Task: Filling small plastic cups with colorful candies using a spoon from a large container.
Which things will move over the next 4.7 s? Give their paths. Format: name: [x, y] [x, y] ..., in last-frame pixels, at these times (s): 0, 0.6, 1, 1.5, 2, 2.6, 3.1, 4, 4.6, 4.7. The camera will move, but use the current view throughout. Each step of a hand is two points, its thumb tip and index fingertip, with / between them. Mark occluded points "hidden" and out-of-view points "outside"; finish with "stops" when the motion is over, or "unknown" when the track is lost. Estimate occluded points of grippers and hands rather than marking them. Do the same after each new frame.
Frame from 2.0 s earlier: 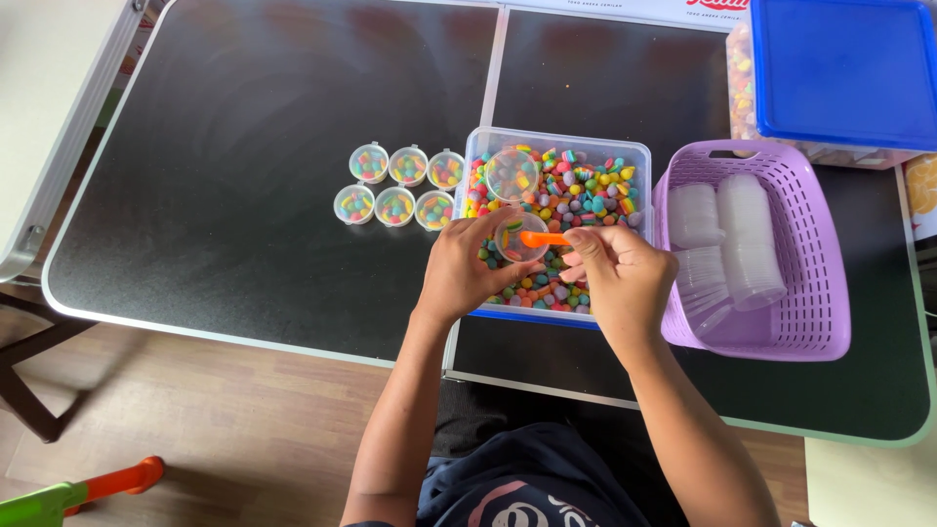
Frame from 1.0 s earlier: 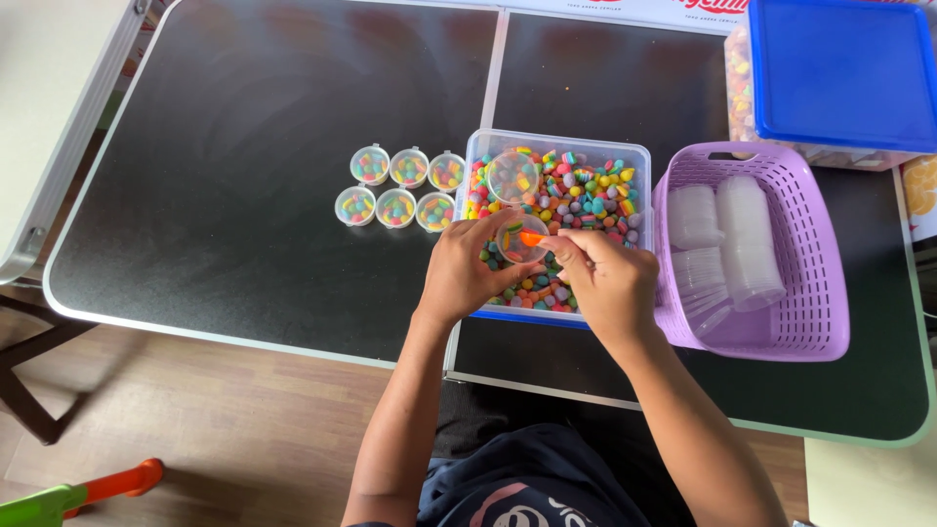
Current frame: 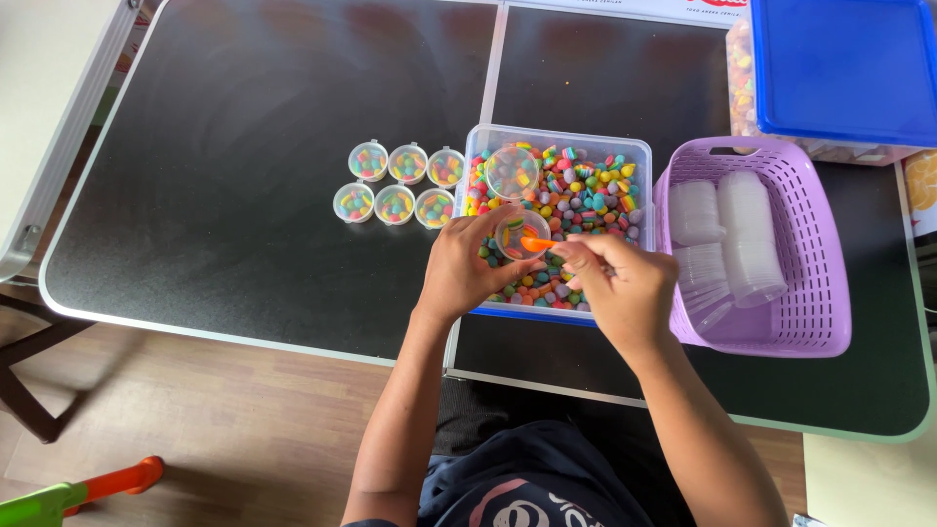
orange plastic spoon: [546, 244] [618, 217] [600, 240] [588, 240] [545, 235] [542, 251] [535, 242] [554, 236] stops
right hand: [562, 244]/[567, 244] [637, 220]/[640, 221] [620, 239]/[629, 227] [617, 250]/[621, 239] [568, 251]/[552, 244] [560, 259]/[553, 255] [554, 260]/[539, 251] [576, 244]/[569, 237] [571, 231]/[567, 223] [573, 229]/[566, 224]

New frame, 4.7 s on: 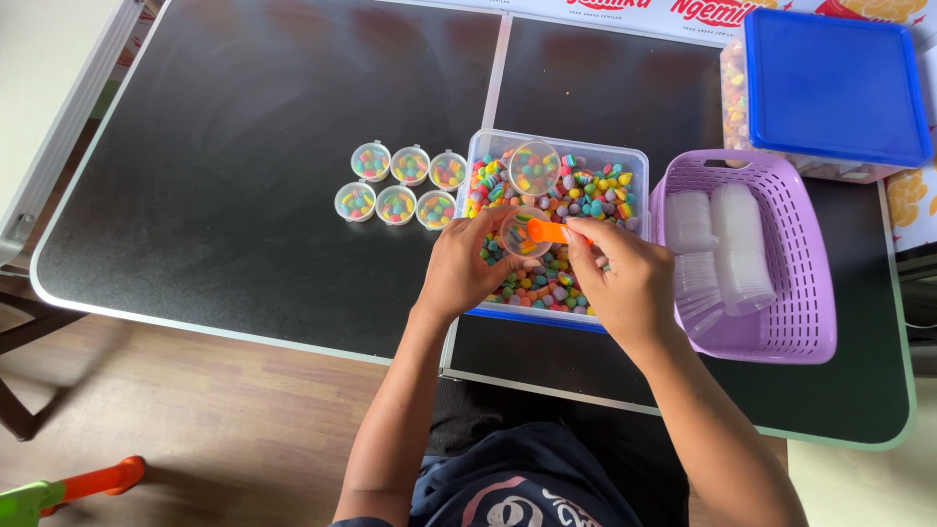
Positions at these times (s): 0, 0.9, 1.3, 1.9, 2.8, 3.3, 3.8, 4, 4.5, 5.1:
orange plastic spoon: [553, 233] [555, 236] [551, 235] [548, 238] [543, 257] [538, 246] stops
right hand: [575, 230]/[568, 224] [577, 228]/[573, 218] [575, 226]/[571, 217] [577, 232]/[566, 230] [565, 272]/[552, 275] [562, 264]/[549, 259] [564, 265]/[550, 262] [565, 262]/[551, 259] [567, 268]/[554, 264] [569, 263]/[551, 255]

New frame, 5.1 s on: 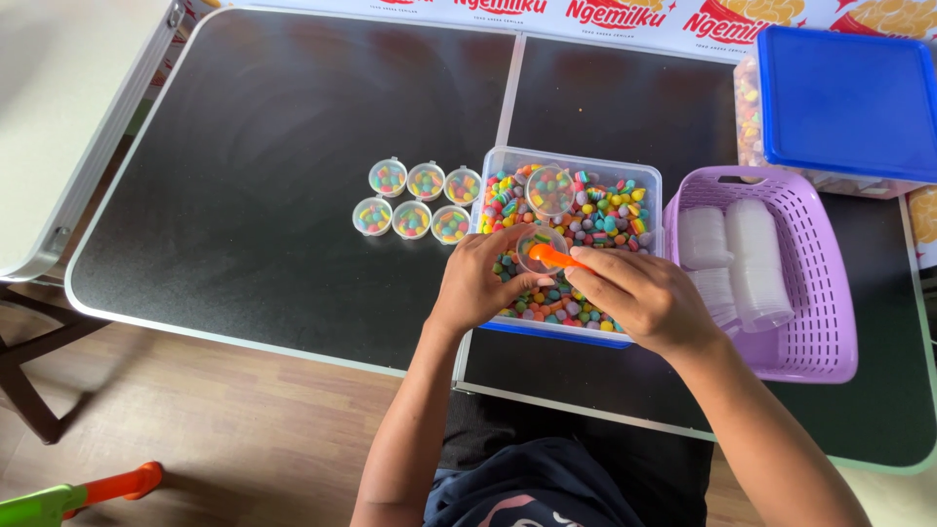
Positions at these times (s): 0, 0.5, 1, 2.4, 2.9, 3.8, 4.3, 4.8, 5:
orange plastic spoon: [556, 258] [560, 255] [564, 254] [554, 249] [552, 244] [545, 253] [577, 247] [562, 251] [555, 252]
right hand: [582, 279]/[564, 271] [589, 276]/[572, 268] [583, 256]/[581, 247] [577, 232]/[573, 233] [576, 231]/[574, 224] [562, 247]/[555, 245] [594, 245]/[590, 242] [578, 245]/[570, 248] [574, 245]/[566, 245]

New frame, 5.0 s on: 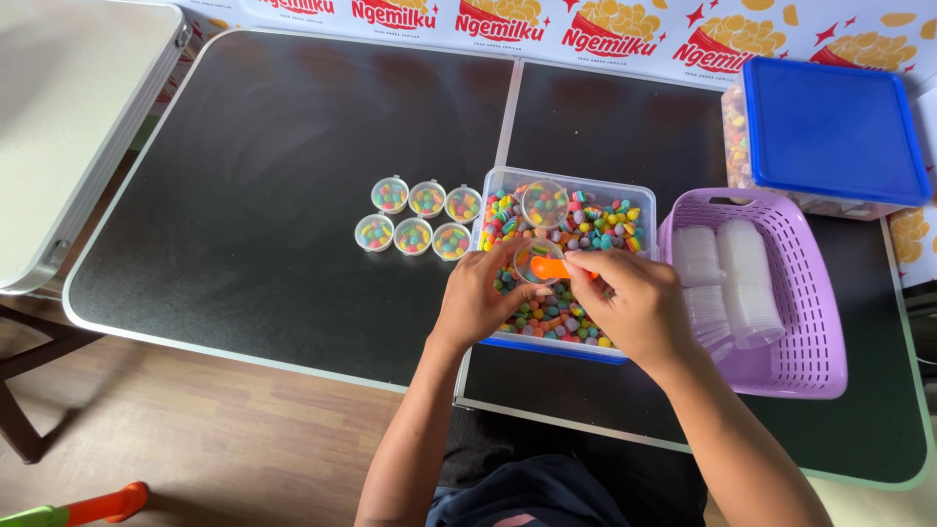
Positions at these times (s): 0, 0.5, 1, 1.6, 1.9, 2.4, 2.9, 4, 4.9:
orange plastic spoon: [556, 268] [557, 272] [555, 270] [555, 269] [557, 270] [613, 277] [582, 285] [620, 318] [609, 306]
right hand: [574, 261]/[567, 261] [572, 262]/[568, 260] [569, 263]/[567, 260] [570, 258]/[571, 249] [576, 262]/[576, 253] [640, 279]/[649, 272] [602, 286]/[604, 278] [637, 328]/[636, 320] [633, 305]/[635, 300]

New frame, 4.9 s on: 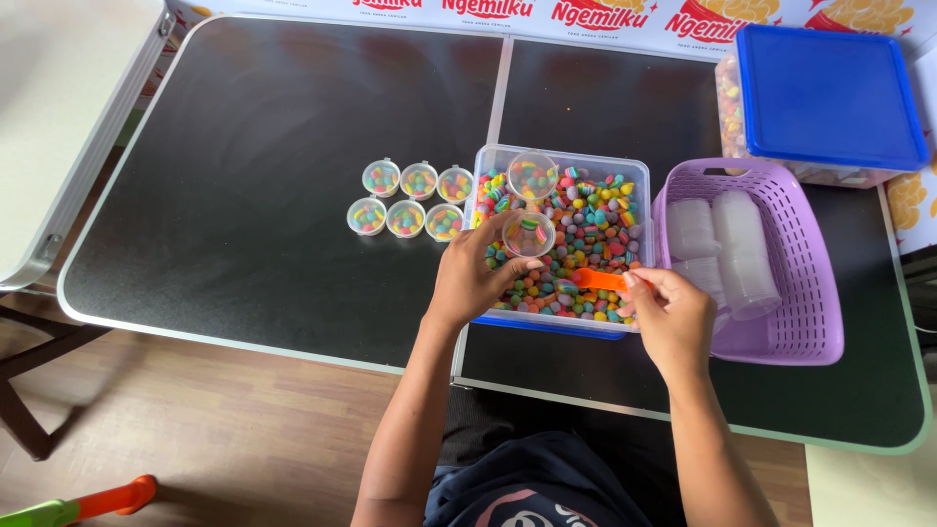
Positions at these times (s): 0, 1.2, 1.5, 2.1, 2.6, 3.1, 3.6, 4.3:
orange plastic spoon: [605, 281] [564, 242] [564, 238] [582, 229] [573, 226] [587, 225] [595, 228] [564, 242]
right hand: [628, 279]/[630, 275] [586, 237]/[583, 238] [589, 238]/[587, 236] [596, 228]/[595, 224] [590, 217]/[591, 214] [616, 214]/[619, 213] [630, 218]/[631, 215] [590, 251]/[579, 248]

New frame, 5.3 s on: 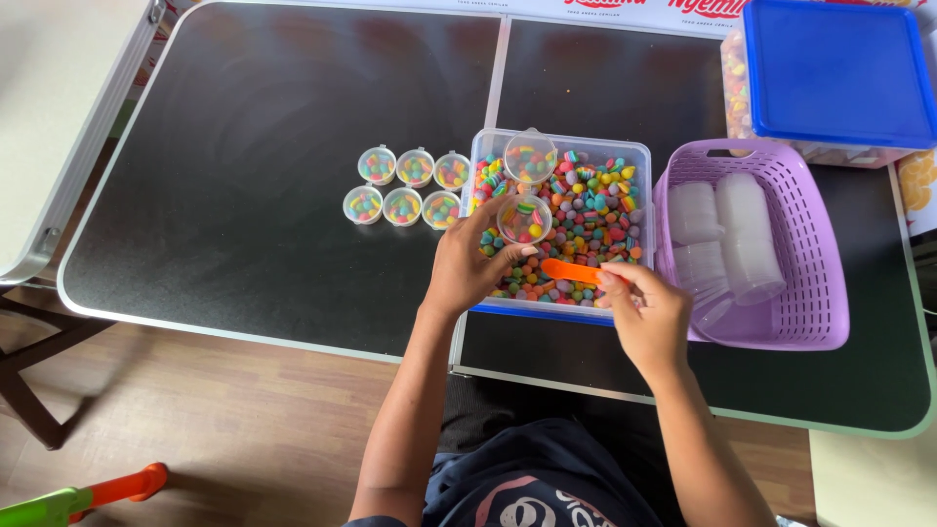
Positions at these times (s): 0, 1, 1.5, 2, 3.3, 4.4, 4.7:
orange plastic spoon: [578, 272] [546, 267] [600, 227] [557, 220] [557, 215] [560, 198] [555, 199]
right hand: [602, 274]/[603, 267] [567, 259]/[566, 255] [637, 224]/[637, 217] [581, 218]/[580, 211] [579, 229]/[571, 220] [579, 199]/[570, 192] [581, 202]/[563, 198]

